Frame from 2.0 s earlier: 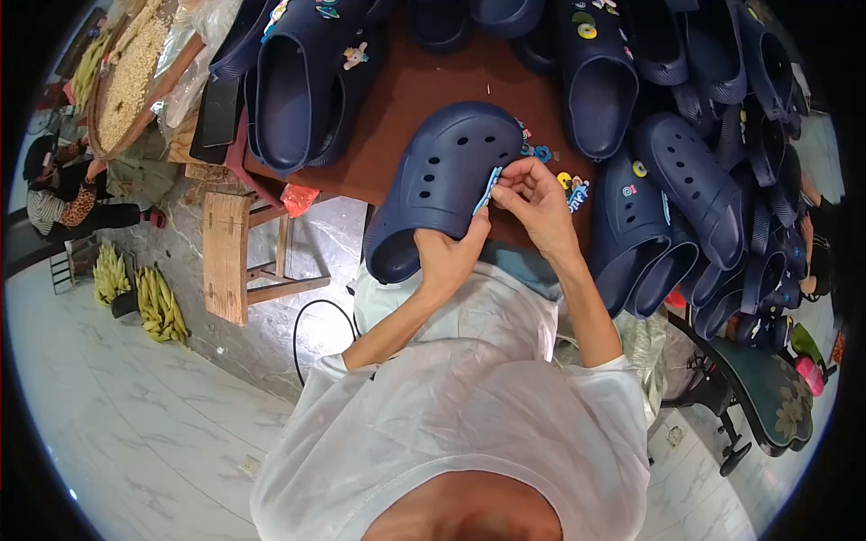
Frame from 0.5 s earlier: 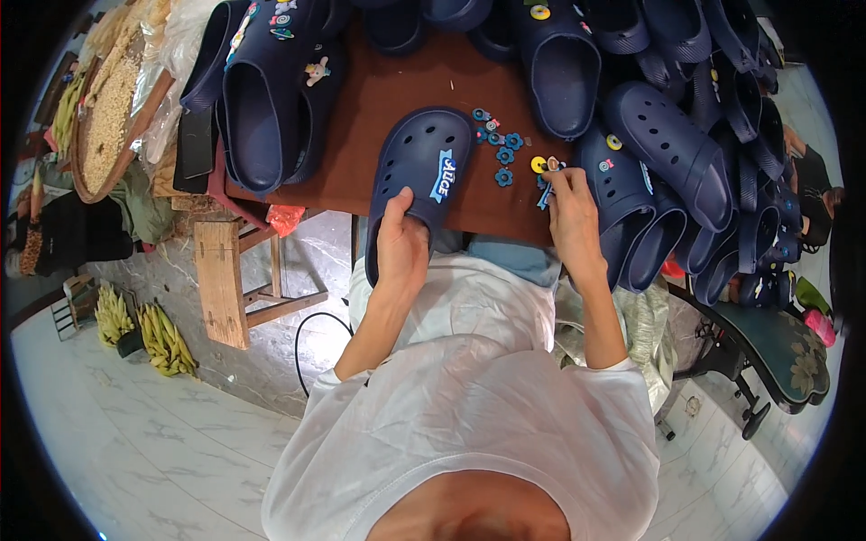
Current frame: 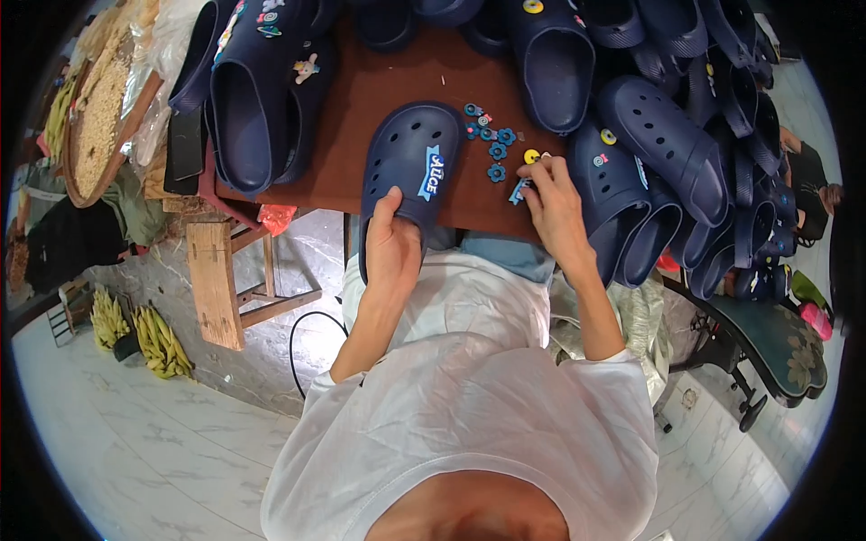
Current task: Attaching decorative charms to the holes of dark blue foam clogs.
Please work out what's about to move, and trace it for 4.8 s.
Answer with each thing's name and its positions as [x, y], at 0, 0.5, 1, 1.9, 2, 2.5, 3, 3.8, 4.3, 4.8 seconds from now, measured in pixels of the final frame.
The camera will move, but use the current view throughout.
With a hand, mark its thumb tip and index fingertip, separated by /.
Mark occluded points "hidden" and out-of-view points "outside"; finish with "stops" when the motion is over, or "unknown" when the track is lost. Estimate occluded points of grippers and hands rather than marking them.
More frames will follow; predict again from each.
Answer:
dark blue foam clog: [407, 179] [406, 181] [418, 181] [423, 188] [421, 189] [418, 196] stops
blue Alice banner charm: [432, 173] [431, 174] [447, 177] [466, 186] [466, 187] [467, 190] [474, 199] [469, 201] [469, 214] [464, 211]
brown football charm: hidden [545, 160] [540, 162] [486, 149] [485, 151] [482, 155] [485, 160] [489, 167] [490, 179] [484, 175]
left hand: [393, 188]/[399, 172] [397, 190]/[396, 175] [409, 192]/[414, 176] [429, 200]/[432, 182] [432, 201]/[430, 183] [436, 201]/[434, 184] [445, 204]/[440, 187] [437, 210]/[435, 188] [433, 220]/[428, 192] [429, 219]/[425, 194]
right hand: [530, 190]/[525, 170] [557, 171]/[554, 150] [545, 173]/[543, 152] [493, 162]/[485, 134] [491, 162]/[480, 137] [491, 166]/[477, 142] [496, 158]/[479, 137] [491, 173]/[493, 134] [487, 186]/[485, 127] [478, 178]/[482, 130]

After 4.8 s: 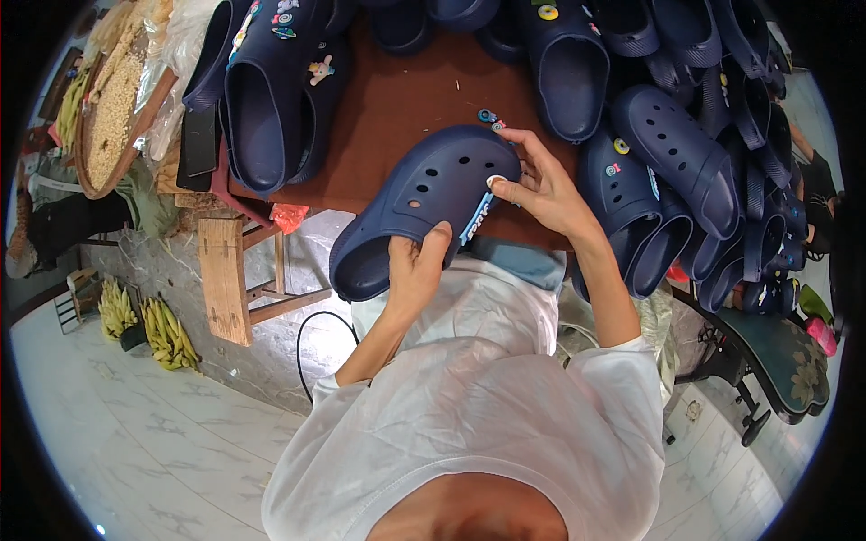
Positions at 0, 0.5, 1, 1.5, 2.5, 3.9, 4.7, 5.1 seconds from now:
blue Alice banner charm: [476, 218] [463, 205] [450, 200] [459, 202] [485, 220] [483, 242] [463, 242] [449, 237]
brown football charm: [497, 183] [490, 173] [476, 166] [484, 169] [510, 192] [512, 215] [492, 217] [480, 213]
pale grey bear charm: hidden hidden [538, 158] [537, 153] [503, 169] [502, 191] [481, 196] [474, 191]
left hand: [441, 225]/[438, 199] [411, 212]/[422, 190] [401, 210]/[412, 185] [415, 211]/[424, 186] [452, 234]/[446, 199] [428, 227]/[459, 189] [417, 229]/[436, 198] [409, 209]/[417, 198]
right hand: [490, 185]/[495, 137] [499, 176]/[500, 134] [563, 157]/[559, 148] [542, 159]/[546, 152] [510, 171]/[510, 142] [507, 198]/[501, 157] [491, 207]/[487, 190] [520, 187]/[514, 171]

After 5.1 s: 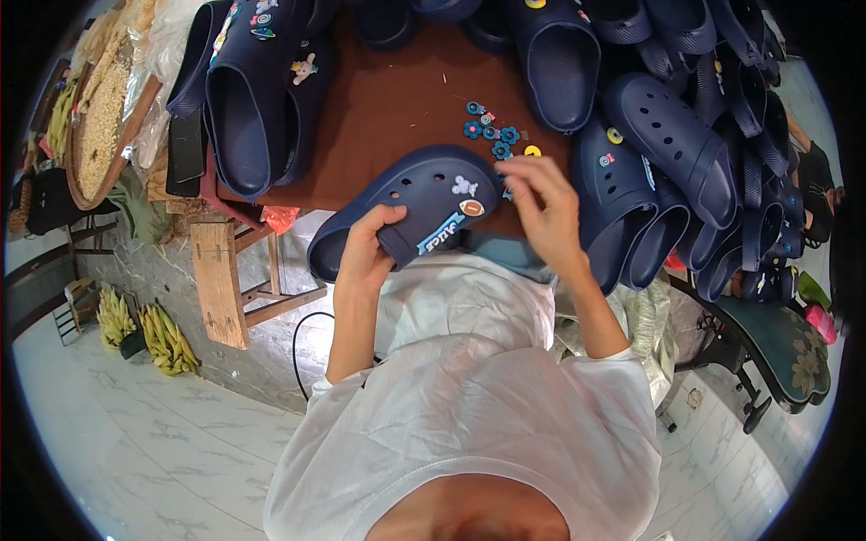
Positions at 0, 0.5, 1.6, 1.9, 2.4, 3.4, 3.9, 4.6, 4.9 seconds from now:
dark blue foam clog: [406, 207] [396, 198] [399, 203] [404, 208] [399, 217] [408, 212] [396, 215] [404, 214] [388, 203]
blue Alice banner charm: [440, 234] [428, 221] [451, 219] [470, 225] [469, 228] [472, 233] [468, 235] [468, 234] [436, 220]
brown football charm: [471, 208] [458, 191] [475, 189] [492, 196] [491, 198] [500, 205] [490, 211] [496, 209] [462, 187]
pale grey bear charm: [464, 187] [445, 171] [467, 169] hidden hidden hidden [490, 195] [487, 189] [450, 165]
yellow ring charm: [532, 151] [532, 151] [532, 149] [476, 179] [481, 183] [471, 174] [467, 182] [463, 169] [418, 156]
left hand: [398, 207]/[406, 195] [379, 197]/[386, 187] [405, 200]/[412, 182] [442, 210]/[445, 186] [456, 224]/[449, 191] [442, 220]/[447, 194] [447, 232]/[449, 200] [434, 218]/[443, 192] [392, 209]/[399, 185]
right hand: [511, 180]/[504, 165] [547, 170]/[542, 161] [541, 157]/[535, 143] [490, 181]/[488, 168] [493, 182]/[492, 172] [482, 180]/[479, 156] [487, 186]/[474, 166] [480, 178]/[471, 148] [509, 141]/[502, 124]

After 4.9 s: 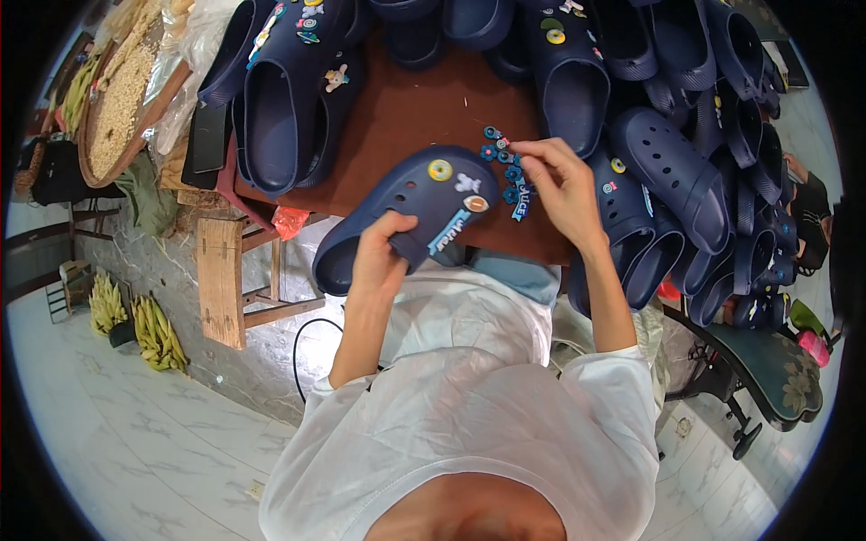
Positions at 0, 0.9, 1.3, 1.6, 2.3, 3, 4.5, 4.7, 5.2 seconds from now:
dark blue foam clog: [406, 214] [398, 203] [399, 203] [393, 202] [401, 205] [415, 221] [393, 211] [390, 209] [395, 204]
blue Alice banner charm: [449, 233] [429, 214] [436, 215] [432, 213] [454, 217] hidden [442, 245] [432, 245] [435, 235]
blue Alice banner charm: [521, 203] [524, 177] [523, 186] stops
brown football charm: [476, 204] [450, 181] [457, 183] [452, 180] [474, 186] hidden hidden hidden [465, 213]
pale grey bear charm: [467, 183] [437, 164] [444, 165] [438, 164] [469, 170] hidden hidden hidden [462, 195]
yellow ring charm: [440, 170] [407, 158] [415, 158] [409, 157] [443, 161] [495, 175] hidden [456, 186] [440, 177]
teal and pink candy charm: [502, 142] [502, 142] [502, 142] [502, 142] [504, 142] [476, 196] [431, 196] [424, 193] [410, 186]
left hand: [410, 219]/[417, 198] [384, 201]/[388, 186] [391, 199]/[392, 186] [385, 196]/[387, 186] [421, 205]/[411, 183] [474, 225]/[469, 201] [418, 216]/[411, 188] [407, 214]/[402, 187] [393, 209]/[387, 191]
right hand: [523, 165]/[517, 148] [527, 195]/[535, 165] [542, 178]/[540, 168] [520, 149]/[518, 142] [507, 151]/[510, 139] [480, 204]/[483, 187] [441, 205]/[439, 190] [433, 208]/[431, 191] [532, 173]/[523, 160]

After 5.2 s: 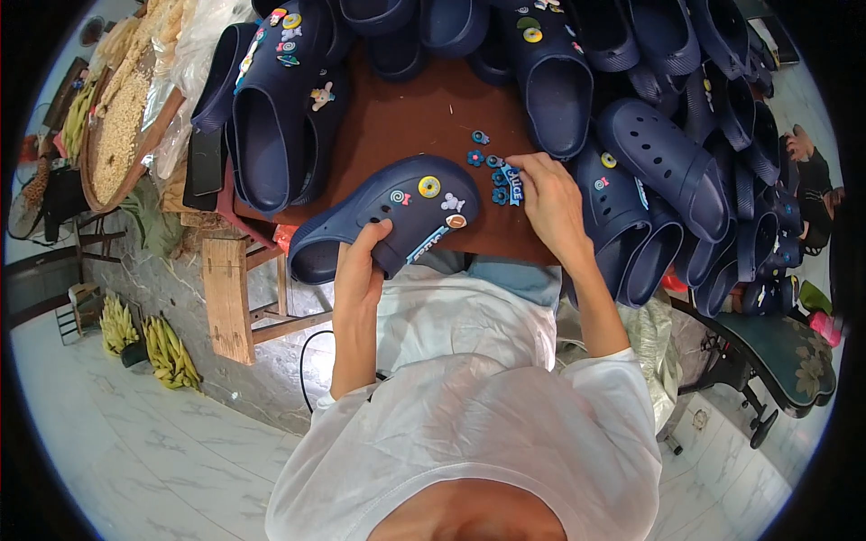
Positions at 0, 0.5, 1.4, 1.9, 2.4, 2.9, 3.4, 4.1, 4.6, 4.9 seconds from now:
dark blue foam clog: [387, 216] [396, 217] [419, 218] [418, 213] [413, 202] [393, 198] [395, 200] [394, 198] [408, 202] [414, 205]
blue Alice banner charm: [428, 243] [440, 247] [470, 248] [460, 235] [449, 222] [439, 209] [440, 211] [441, 214] [462, 217] hidden
brown football charm: [456, 220] [469, 224] hidden hidden [485, 195] [459, 186] [465, 184] [462, 185] [484, 191] hidden
pale grey bear charm: [452, 203] [467, 205] [489, 195] [504, 189] [478, 180] [451, 171] [459, 170] [457, 170] [482, 175] [498, 177]
yellow ring charm: [429, 187] [444, 188] [486, 175] [488, 174] [454, 168] [424, 162] [434, 162] [432, 162] [460, 166] [482, 170]
teal and pink candy charm: [399, 197] [415, 199] [460, 188] [464, 187] [426, 185] [398, 181] [409, 181] [407, 180] [434, 183] [457, 186]
blue flower charm: hidden hidden [465, 206] [443, 213] [409, 212] [382, 210] [401, 212] [478, 193] [524, 183] [548, 179]
teal and pink candy charm: hidden hidden hidden hidden hidden hidden hidden hidden [523, 179] [463, 206]
left hand: [384, 221]/[379, 204] [400, 222]/[395, 202] [441, 226]/[441, 202] [442, 232]/[448, 233] [399, 212]/[410, 214] [371, 212]/[383, 202] [386, 221]/[396, 223] [388, 219]/[386, 198] [405, 221]/[410, 199] [433, 224]/[436, 204]
right hand: [521, 175]/[510, 163] [526, 167]/[513, 151] [480, 214]/[476, 200] [462, 233]/[455, 219] [441, 253]/[423, 230] [436, 240]/[428, 223] [416, 215]/[414, 203] [529, 192]/[527, 175] [527, 188]/[529, 177] [471, 209]/[471, 197]

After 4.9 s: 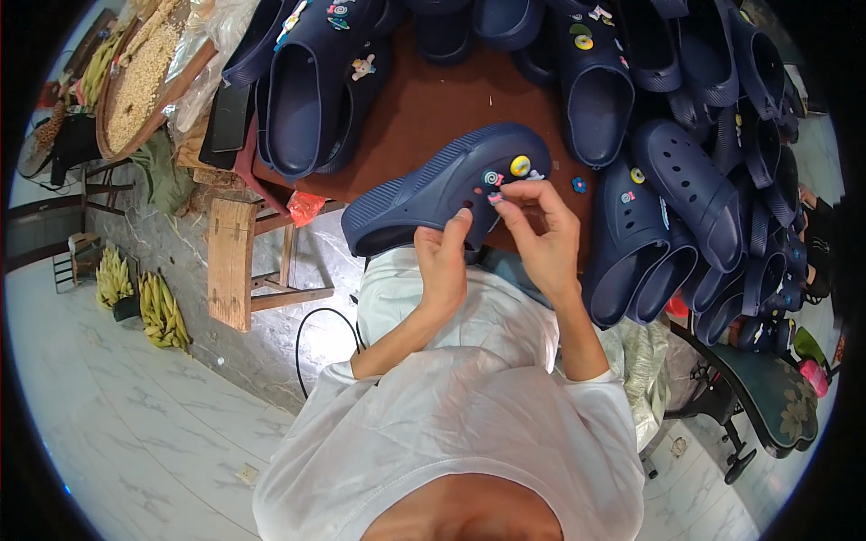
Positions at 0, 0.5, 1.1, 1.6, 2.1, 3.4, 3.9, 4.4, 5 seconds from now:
dark blue foam clog: [447, 189] [445, 198] [446, 195] [439, 193] [407, 184] [434, 183] [447, 190] stops
blue Alice banner charm: hidden hidden hidden [478, 227] [448, 207] [484, 208] hidden hidden hidden
brown football charm: hidden hidden hidden [513, 198] [474, 179] [511, 184] [527, 176] [532, 181] [525, 186]
pale grey bear charm: [534, 174] [536, 183] [521, 183] [510, 183] [465, 165] [509, 169] [529, 162] [533, 167] [528, 173]
yellow ring charm: [520, 165] [524, 173] [509, 182] [487, 171] [437, 156] [489, 155] [516, 153] [517, 157] [513, 165]
teal and pink candy charm: [492, 177] [497, 190] [478, 193] [456, 184] [410, 174] [461, 169] [493, 171] [491, 176] [486, 181]
teal and pink candy charm: [495, 197] [479, 203] [458, 200] [435, 193] [391, 185] [443, 179] [479, 183] [475, 188] [469, 194]
round teal swirl charm: hidden hidden hidden hidden hidden [545, 158] [479, 202] [475, 206] [472, 211]
left hand: [463, 211]/[468, 192] [478, 214]/[465, 189] [465, 203]/[452, 182] [443, 195]/[431, 178] [396, 186]/[384, 172] [413, 194]/[432, 177] [456, 210]/[472, 213] [470, 211]/[466, 192] [466, 210]/[458, 191]
right hand: [503, 202]/[505, 190] [491, 210]/[494, 198] [502, 212]/[495, 196] [503, 222]/[496, 208] [533, 192]/[543, 172] [540, 166]/[549, 160] [483, 216]/[485, 204] [485, 221]/[487, 207] [482, 225]/[480, 209]

